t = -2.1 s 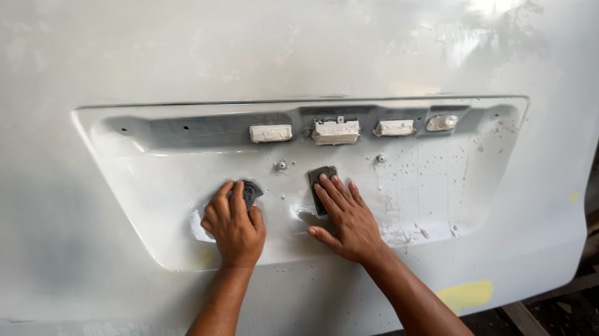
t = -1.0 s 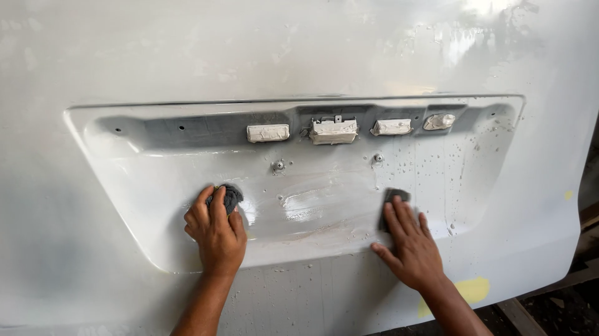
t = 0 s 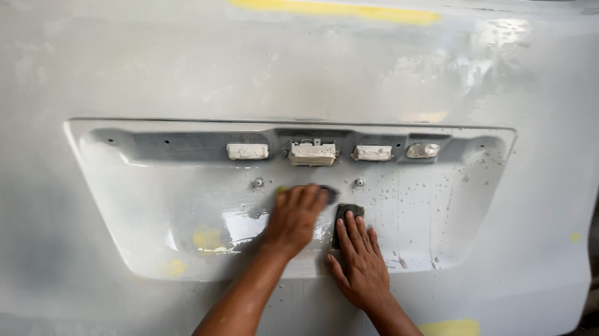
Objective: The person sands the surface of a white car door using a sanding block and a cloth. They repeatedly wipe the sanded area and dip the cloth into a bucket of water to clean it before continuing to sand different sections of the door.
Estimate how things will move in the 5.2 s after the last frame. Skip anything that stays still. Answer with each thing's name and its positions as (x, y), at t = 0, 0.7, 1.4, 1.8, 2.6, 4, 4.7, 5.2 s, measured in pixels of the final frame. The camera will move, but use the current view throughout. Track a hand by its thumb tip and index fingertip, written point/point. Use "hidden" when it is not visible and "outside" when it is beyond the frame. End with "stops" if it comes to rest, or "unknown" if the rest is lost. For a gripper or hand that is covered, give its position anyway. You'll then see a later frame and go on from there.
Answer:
dark gray sanding block: (347, 226) (344, 235) (161, 320) outside outside outside outside outside
yellow and gray cloth: (309, 196) (217, 240) outside outside outside outside outside outside
left hand: (308, 207)/(322, 193) (216, 253)/(226, 238) outside outside outside outside outside outside
right hand: (330, 255)/(342, 219) (322, 266)/(335, 229) (162, 324)/(155, 308) outside outside outside outside outside

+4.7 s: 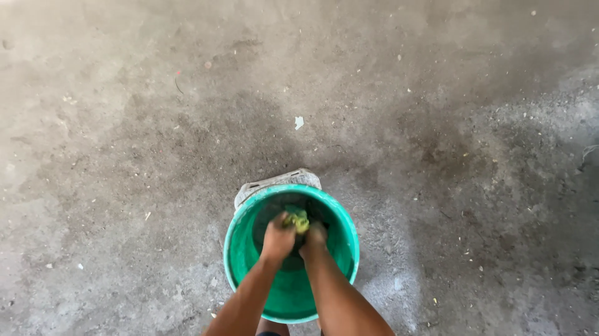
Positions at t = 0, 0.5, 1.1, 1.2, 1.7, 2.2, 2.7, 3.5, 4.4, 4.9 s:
dark gray sanding block: (316, 227) (296, 223) (325, 239) (361, 241) hidden hidden hidden hidden hidden hidden
yellow and gray cloth: (296, 221) (273, 228) (309, 222) (344, 222) hidden hidden hidden hidden hidden hidden
left hand: (292, 225)/(290, 215) (281, 218)/(282, 221) (324, 225)/(304, 218) (361, 228)/(332, 208) unknown
right hand: (296, 240)/(304, 231) (297, 232)/(293, 223) (322, 247)/(318, 233) (357, 248)/(352, 233) unknown

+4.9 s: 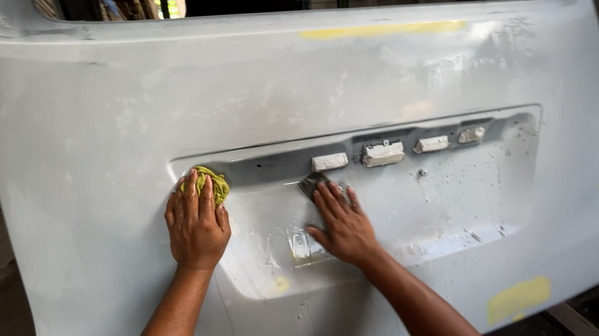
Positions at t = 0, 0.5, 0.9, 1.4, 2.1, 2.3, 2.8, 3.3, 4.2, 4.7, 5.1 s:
dark gray sanding block: (318, 189) (326, 223) (396, 183) (371, 183) (414, 184) (364, 203) (381, 211) (430, 200) (412, 204) (393, 222) (466, 219)
yellow and gray cloth: (206, 188) (234, 191) (332, 194) (332, 196) (329, 196) (330, 198) (334, 198) (334, 199) (334, 204) stops
left hand: (219, 205)/(205, 176) (249, 209)/(238, 181) (348, 209)/(334, 184) (343, 209)/(329, 187) (342, 210)/(328, 187) (344, 211)/(329, 188) (347, 213)/(333, 189) (347, 212)/(332, 189) (349, 217)/(334, 196) (351, 221)/(335, 198) (352, 221)/(334, 199)
right hand: (310, 227)/(318, 191) (329, 253)/(326, 229) (372, 215)/(392, 182) (354, 210)/(360, 176) (397, 213)/(406, 183) (357, 241)/(353, 208) (382, 247)/(373, 215) (419, 232)/(424, 198) (408, 238)/(408, 204) (394, 259)/(384, 225) (434, 256)/(452, 218)

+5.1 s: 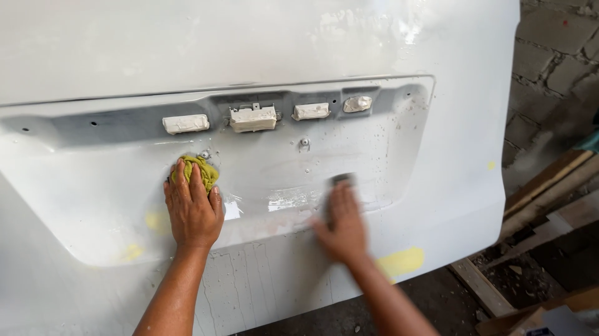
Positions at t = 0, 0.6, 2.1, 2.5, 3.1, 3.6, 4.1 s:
dark gray sanding block: (342, 190) (347, 207) (229, 233) (330, 211) (345, 209) (336, 209) (285, 216)
yellow and gray cloth: (195, 175) (195, 176) (192, 186) (191, 187) (189, 185) (163, 189) (167, 190)
left hand: (216, 188)/(195, 164) (216, 190)/(194, 166) (207, 203)/(194, 173) (211, 203)/(196, 174) (204, 201)/(188, 176) (187, 199)/(158, 178) (194, 202)/(164, 178)
right hand: (306, 226)/(330, 190) (326, 229)/(343, 203) (206, 275)/(214, 237) (300, 233)/(321, 206) (323, 229)/(336, 206) (322, 231)/(330, 205) (274, 245)/(276, 219)

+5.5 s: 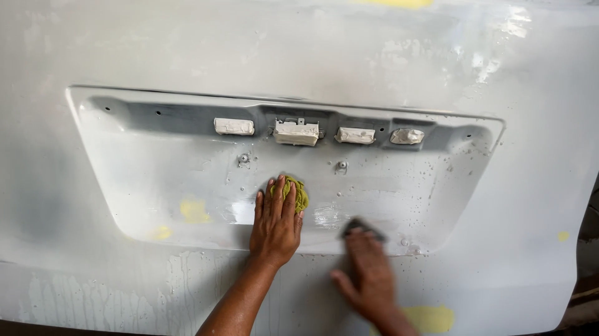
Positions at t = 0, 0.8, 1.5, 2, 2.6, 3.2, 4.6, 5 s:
dark gray sanding block: (361, 235) (378, 198) (360, 169) (427, 169) (380, 164) (491, 166) (466, 157) (443, 177)
yellow and gray cloth: (287, 195) (287, 195) (288, 196) (288, 197) (289, 197) (431, 204) (346, 207) (344, 208)
left hand: (301, 212)/(290, 182) (301, 213)/(290, 184) (303, 215)/(290, 185) (306, 216)/(290, 185) (307, 217)/(290, 186) (427, 218)/(445, 198) (339, 223)/(349, 196) (338, 221)/(348, 193)
right hand: (334, 271)/(352, 234) (354, 235)/(376, 197) (331, 210)/(357, 174) (376, 182)/(404, 158) (341, 186)/(376, 160) (465, 194)/(479, 168) (446, 194)/(453, 156) (429, 212)/(435, 177)

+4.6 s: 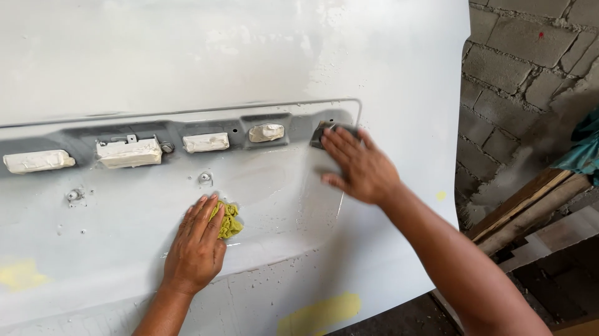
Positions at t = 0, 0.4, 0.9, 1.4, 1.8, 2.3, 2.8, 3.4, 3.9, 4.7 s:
dark gray sanding block: (332, 137) (319, 162) (335, 133) (310, 196) (304, 207) (309, 229) (323, 198) (309, 163) (279, 170) (298, 160)
yellow and gray cloth: (222, 219) (220, 220) (221, 220) (221, 219) (221, 221) (220, 219) (221, 222) (219, 221) (182, 214) (162, 218)
left hand: (219, 238)/(222, 206) (216, 237)/(219, 204) (218, 239)/(221, 206) (216, 236)/(219, 204) (217, 236)/(220, 205) (217, 237)/(221, 206) (216, 237)/(219, 205) (216, 239)/(219, 207) (188, 235)/(178, 204) (173, 236)/(155, 205)
right hand: (321, 180)/(323, 138) (309, 202)/(315, 163) (316, 180)/(323, 137) (303, 236)/(310, 183) (297, 262)/(300, 206) (313, 267)/(305, 216) (328, 243)/(319, 200) (285, 215)/(307, 163) (244, 230)/(273, 176) (257, 175)/(293, 149)

